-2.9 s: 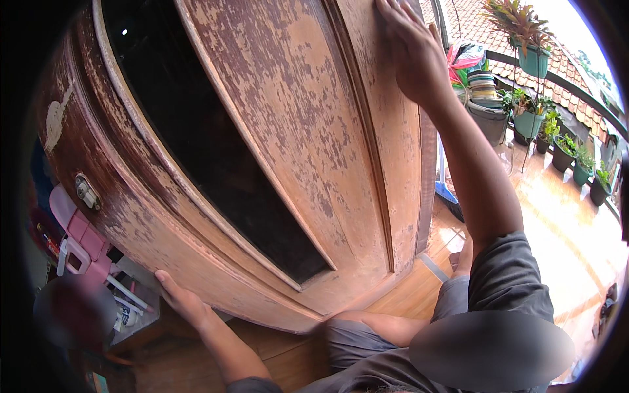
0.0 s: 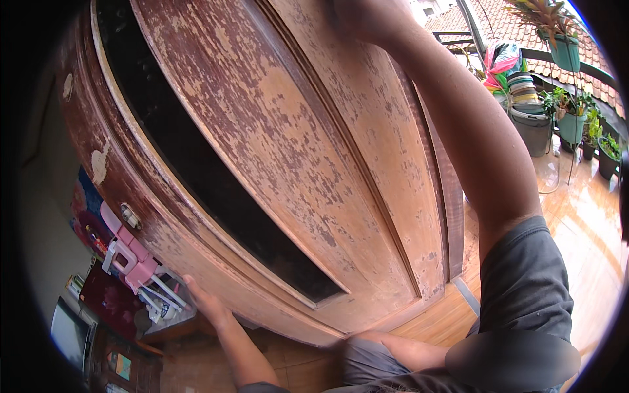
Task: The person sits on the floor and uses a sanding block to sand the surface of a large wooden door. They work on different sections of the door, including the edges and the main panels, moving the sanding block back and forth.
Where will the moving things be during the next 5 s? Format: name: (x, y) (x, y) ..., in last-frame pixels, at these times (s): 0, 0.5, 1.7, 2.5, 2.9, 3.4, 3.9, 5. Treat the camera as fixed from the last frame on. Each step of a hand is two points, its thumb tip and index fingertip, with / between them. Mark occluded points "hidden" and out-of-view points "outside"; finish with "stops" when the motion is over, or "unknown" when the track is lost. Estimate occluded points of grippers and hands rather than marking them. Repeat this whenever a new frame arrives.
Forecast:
folded brown sanding pad: hidden hidden hidden (357, 80) (343, 59) (324, 34) (306, 11) (388, 147)
worn wooden door with glass panel: (251, 142) (254, 137) (254, 141) (255, 142) (255, 141) (253, 136) (258, 130) (262, 137)
right hand: (355, 23)/outside (361, 27)/outside (331, 20)/outside (350, 114)/(343, 75) (304, 6)/outside outside (320, 43)/(314, 10) (379, 173)/(376, 139)

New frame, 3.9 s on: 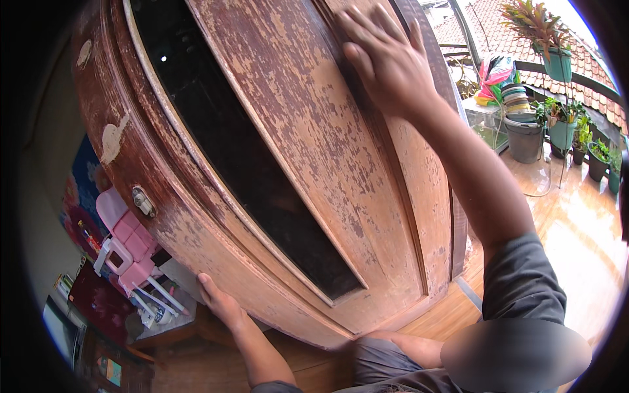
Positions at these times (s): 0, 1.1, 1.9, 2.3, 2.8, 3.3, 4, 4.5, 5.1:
folded brown sanding pad: (344, 20) (407, 150) (430, 137) (439, 132) (440, 155) (448, 182) (454, 213) (456, 154) (344, 7)
worn wooden door with glass panel: (272, 133) (275, 140) (276, 136) (277, 134) (280, 126) (281, 128) (289, 135) (285, 127) (287, 124)
right hand: (356, 50)/(350, 20) (399, 174)/(396, 143) (397, 66)/(388, 38) (435, 160)/(433, 133) (439, 168)/(442, 147) outside (457, 222)/(456, 204) (455, 160)/(457, 143) (340, 5)/(357, 5)

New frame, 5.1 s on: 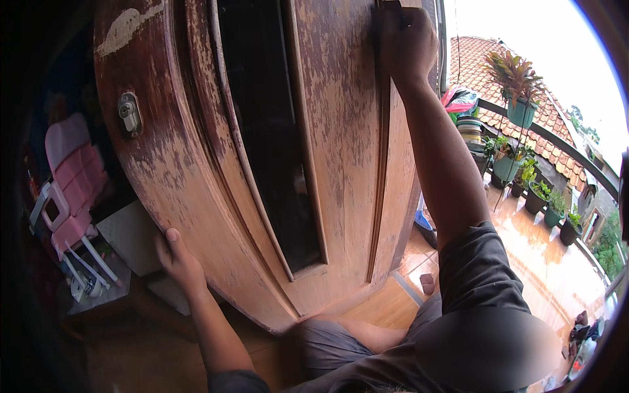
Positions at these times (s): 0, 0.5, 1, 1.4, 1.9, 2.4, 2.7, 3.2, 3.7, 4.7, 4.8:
folded brown sanding pad: (389, 12) (388, 20) (389, 48) (389, 75) (387, 50) (384, 27) (382, 13) (385, 69) (385, 44) outside (380, 52)
right hand: (389, 9)/(399, 15) (382, 20)/(395, 29) outside (386, 62)/(400, 75) outside outside (387, 8)/(396, 16) (388, 62)/(398, 74) (382, 27)/(394, 40) outside (383, 35)/(393, 42)

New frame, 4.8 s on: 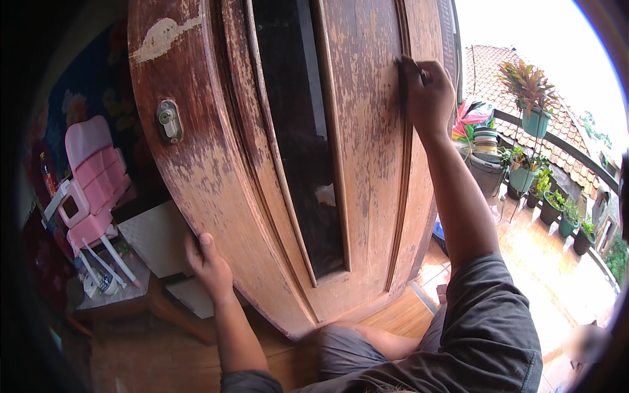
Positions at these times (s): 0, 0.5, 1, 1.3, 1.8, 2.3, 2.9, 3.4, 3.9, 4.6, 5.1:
folded brown sanding pad: (402, 69) (400, 46) (398, 14) (400, 42) (404, 91) (402, 62) (400, 54) (403, 88) (405, 120) (395, 67) (381, 10)
worn wooden door with glass panel: (317, 98) (316, 101) (312, 98) (313, 96) (314, 97) (313, 99) (308, 102) (304, 103) (299, 103) (297, 104) (295, 107)
right hand: (405, 53)/(413, 59) (400, 32)/(411, 40) (399, 11)/(406, 20) (403, 37)/(412, 44) (407, 76)/(415, 86) (405, 49)/(411, 52) (409, 50)/(411, 57) outside/(404, 1) (407, 127)/(412, 127) (395, 58)/(399, 62) (390, 9)/(391, 18)

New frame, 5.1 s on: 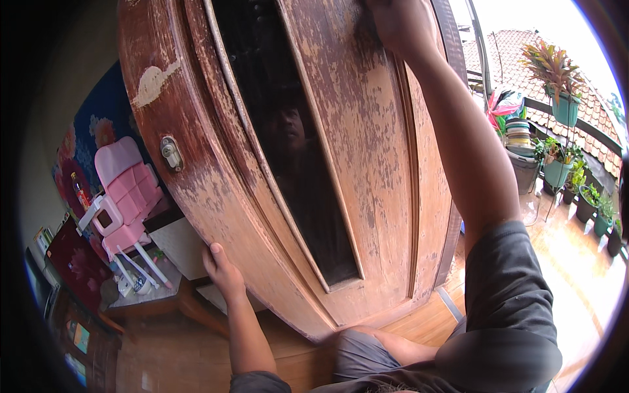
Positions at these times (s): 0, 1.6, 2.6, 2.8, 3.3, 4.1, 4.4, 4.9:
folded brown sanding pad: (366, 8) (435, 298) (411, 251) (410, 252) (429, 322) (447, 309) stops
worn wooden door with glass panel: (305, 118) (298, 109) (301, 116) (305, 117) (345, 189) (332, 189) (312, 157) (303, 210)
left hand: (211, 244)/(213, 236) (363, 183)/(330, 123) (201, 214)/(196, 203) (199, 212)/(195, 202) (176, 209)/(171, 204) (174, 211)/(170, 207) (181, 217)/(177, 208) (258, 327)/(242, 323)
right hand: (374, 5)/(379, 14) (437, 292)/(432, 291) (413, 271)/(406, 241) (415, 266)/(406, 241) (438, 325)/(427, 322) (461, 299)/(463, 291) (462, 304)/(465, 297) (468, 296)/(476, 288)

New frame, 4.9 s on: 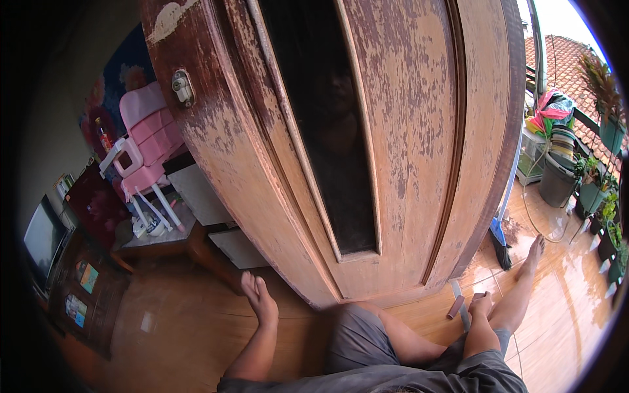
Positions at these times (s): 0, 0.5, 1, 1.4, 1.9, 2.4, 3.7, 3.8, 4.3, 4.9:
wide brown sandpaper piece: (479, 299) (487, 286) (551, 226) (579, 86) hidden hidden (540, 114) (539, 108) (533, 103) (532, 99)
worn wooden door with glass panel: (339, 74) (339, 74) (339, 74) (339, 74) (339, 74) (339, 74) (327, 35) (330, 39) (317, 36) (308, 73)
left hand: (260, 283)/(246, 277) (292, 364)/(272, 364) (461, 334)/(462, 353) (479, 333)/(475, 344) (318, 372)/(310, 376) (311, 377)/(312, 378) (197, 142)/(183, 142) (193, 142)/(182, 142) (178, 148)/(173, 157) (157, 145)/(159, 154)
right hand: (479, 298)/(488, 292) (492, 284)/(493, 280) (549, 220)/(541, 215) (568, 106)/(559, 95) (553, 69)/(554, 65) (547, 64)/(547, 60) (538, 115)/(536, 116) (540, 113)/(536, 115) (533, 108)/(531, 109) (533, 101)/(531, 104)

